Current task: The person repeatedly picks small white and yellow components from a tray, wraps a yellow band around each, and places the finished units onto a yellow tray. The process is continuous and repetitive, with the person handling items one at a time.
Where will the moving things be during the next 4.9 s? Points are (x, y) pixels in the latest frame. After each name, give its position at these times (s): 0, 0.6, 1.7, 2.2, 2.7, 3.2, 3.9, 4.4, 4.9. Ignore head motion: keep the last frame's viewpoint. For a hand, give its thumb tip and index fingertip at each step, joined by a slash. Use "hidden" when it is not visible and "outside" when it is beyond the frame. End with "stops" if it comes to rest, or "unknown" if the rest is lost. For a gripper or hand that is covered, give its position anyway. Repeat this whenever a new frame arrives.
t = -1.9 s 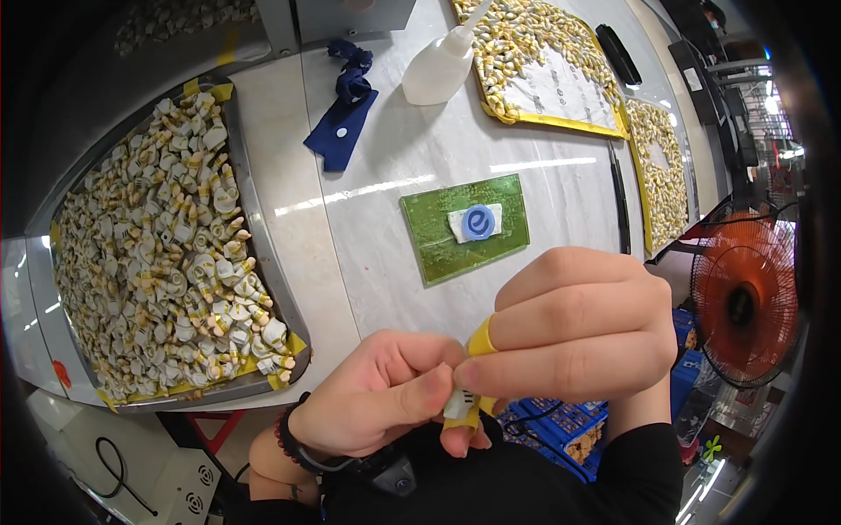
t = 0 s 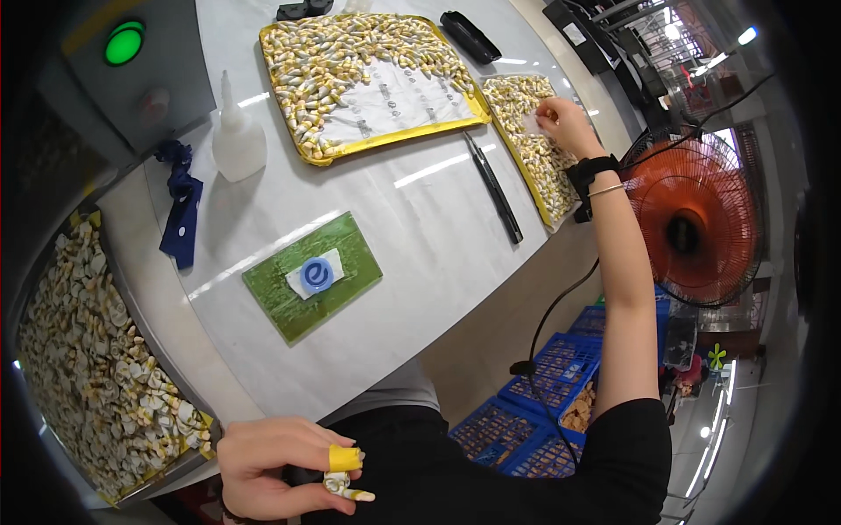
white and yellow figurine body: (338, 484) (300, 500) (295, 495) (301, 461) (315, 465) (331, 472) (302, 451) (327, 459) hidden
small white and yellow figurine arm: hidden hidden hidden (313, 451) (314, 453) (320, 459) (315, 469) (345, 473) hidden
left hand: (366, 510)/(350, 463) (327, 521)/(306, 481) (318, 523)/(292, 470) (333, 500)/(285, 439) (356, 493)/(301, 445) (359, 470)/(312, 446) (308, 474)/(299, 425) (338, 477)/(318, 446) (28, 293)/(19, 256)
right hand: (541, 117)/(544, 114) (539, 97)/(527, 94) (341, 281)/(330, 276) (348, 445)/(331, 444) (340, 448)/(330, 445) (329, 450)/(323, 444) (339, 471)/(328, 440) (356, 467)/(347, 441) (426, 377)/(433, 348)

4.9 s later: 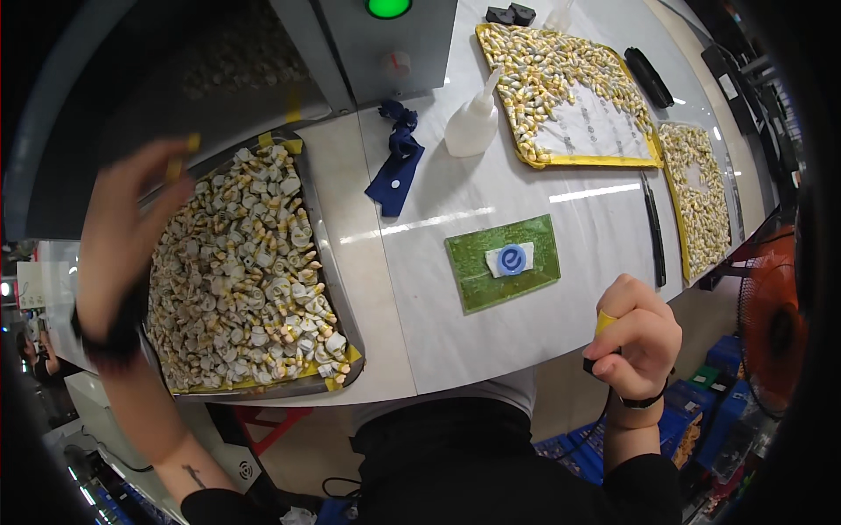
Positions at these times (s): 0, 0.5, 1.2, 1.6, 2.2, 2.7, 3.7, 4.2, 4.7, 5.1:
white and yellow figurine body: hidden hidden hidden (417, 395) (424, 398) (449, 384) (464, 406) (446, 399) (433, 417) (428, 415)
left hand: (183, 191)/(179, 156) (205, 117)/(203, 101) (426, 464)/(439, 429) (416, 412)/(440, 370) (396, 405)/(432, 372) (422, 376)/(471, 368) (452, 381)/(477, 402) (444, 416)/(462, 380) (430, 435)/(449, 396) (419, 437)/(443, 395)
right hand: (578, 372)/(589, 350) (660, 256)/(670, 250) (573, 89)/(577, 90) (581, 175)/(566, 166) (542, 272)/(531, 260) (517, 351)/(504, 341) (495, 386)/(478, 383) (644, 296)/(647, 271) (681, 172)/(683, 166) (689, 169)/(680, 158)

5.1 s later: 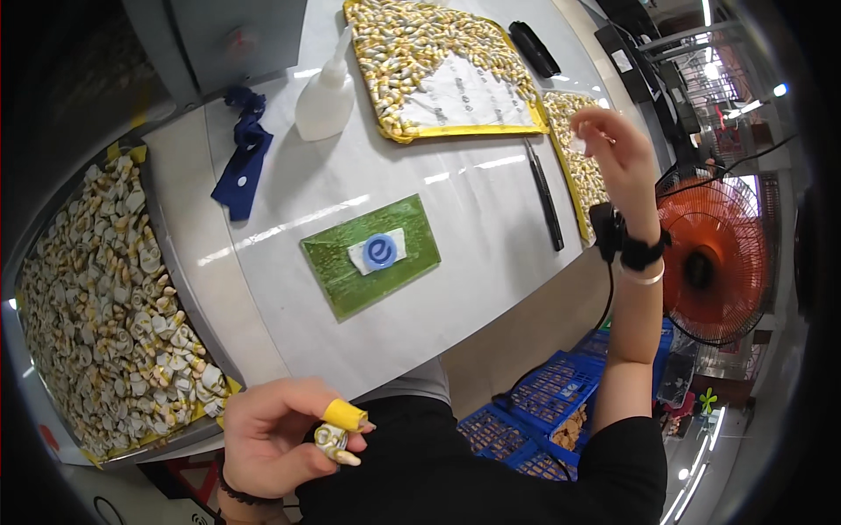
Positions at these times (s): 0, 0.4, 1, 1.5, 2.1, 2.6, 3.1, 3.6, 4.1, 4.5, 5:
white and yellow figurine body: (331, 440) (318, 449) (309, 446) (324, 403) (325, 403) (381, 458) (378, 457) (361, 413) (376, 440) (373, 439) (395, 452)
small white and yellow figurine arm: hidden hidden hidden (377, 403) (346, 400) (380, 442) (383, 438) (378, 428) (401, 441) (388, 448) (416, 463)
left hand: (328, 467)/(342, 412) (314, 472)/(331, 422) (303, 475)/(326, 416) (291, 416)/(346, 376) (310, 431)/(328, 388) (396, 458)/(361, 435) (392, 453)/(364, 435) (331, 419)/(360, 374) (379, 443)/(369, 405) (381, 457)/(355, 415) (401, 459)/(369, 423)
right hand: (582, 133)/(572, 123) (434, 266)/(409, 256) (411, 259)/(396, 254) (404, 393)/(404, 400) (369, 399)/(363, 406) (386, 433)/(390, 430) (389, 431)/(389, 426) (377, 435)/(389, 410) (402, 431)/(394, 414) (394, 435)/(403, 434) (420, 450)/(412, 437)

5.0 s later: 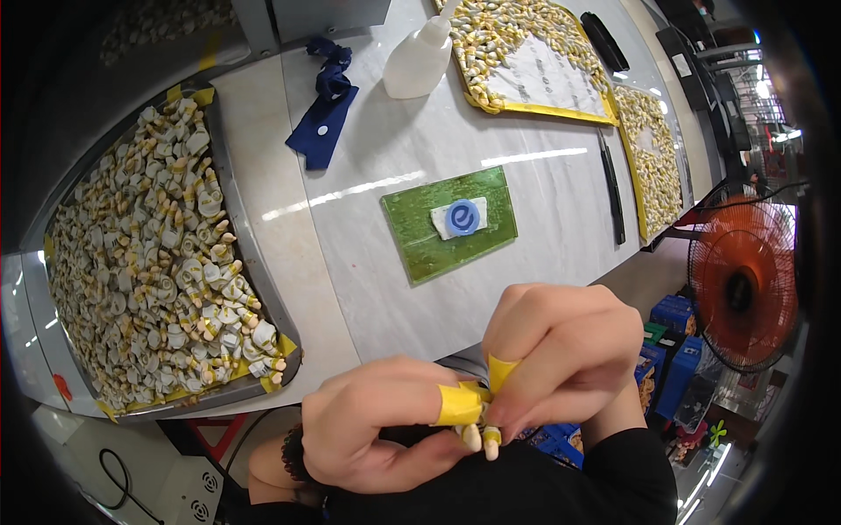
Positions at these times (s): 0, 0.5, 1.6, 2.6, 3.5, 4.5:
white and yellow figurine body: (470, 428) (482, 439) (482, 415) (513, 436) hidden hidden
small white and yellow figurine arm: (491, 440) (492, 456) (505, 435) (540, 444) hidden hidden
left hand: (470, 436)/(449, 394) (477, 443)/(456, 410) (484, 436)/(459, 398) (517, 456)/(485, 425) (103, 320)/(90, 278) (151, 49)/(163, 40)
right hand: (497, 427)/(497, 410) (492, 457)/(500, 420) (503, 433)/(509, 404) (525, 438)/(523, 410) (558, 376)/(576, 352) (551, 294)/(545, 295)

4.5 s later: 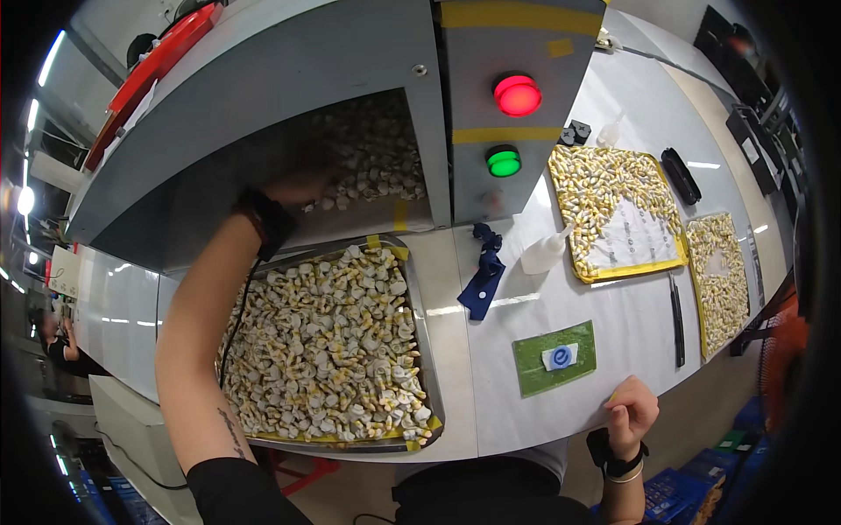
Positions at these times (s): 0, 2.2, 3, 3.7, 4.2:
left hand: (321, 170)/(328, 162) (373, 382)/(379, 379) (481, 460)/(517, 432) (474, 472)/(502, 445) (495, 449)/(511, 435)
right hand: (611, 404)/(609, 406) (707, 316)/(711, 316) (618, 239)/(619, 229) (583, 359)/(581, 354) (573, 368)/(572, 365)

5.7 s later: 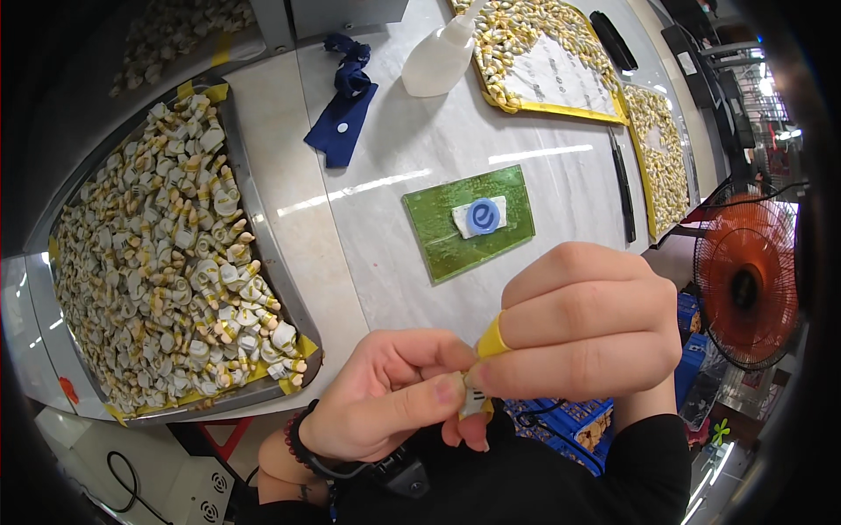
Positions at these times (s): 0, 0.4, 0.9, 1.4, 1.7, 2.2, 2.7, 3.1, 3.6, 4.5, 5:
white and yellow figurine body: (473, 398) (479, 399) (477, 398) (426, 412) (405, 416) (404, 432) (394, 419) (430, 395) (432, 384) (470, 441) (457, 419)
small white and yellow figurine arm: hidden hidden hidden hidden hidden hidden hidden (496, 383) (473, 385) (486, 422) (478, 399)
left hand: (449, 386)/(488, 381) (444, 382)/(492, 389) (491, 446)/(485, 364) (440, 448)/(430, 371) (400, 467)/(414, 380) (414, 473)/(408, 392) (407, 469)/(395, 380) (425, 446)/(430, 368) (399, 420)/(436, 358) (487, 446)/(472, 410) (485, 411)/(453, 365)
right hand: (497, 366)/(489, 364) (520, 372)/(508, 368) (682, 243)/(684, 228) (656, 173)/(659, 168) (663, 170)/(662, 166) (529, 224)/(523, 209) (510, 229)/(507, 219) (510, 367)/(529, 371) (494, 383)/(499, 388) (506, 417)/(516, 406) (500, 403)/(506, 392)

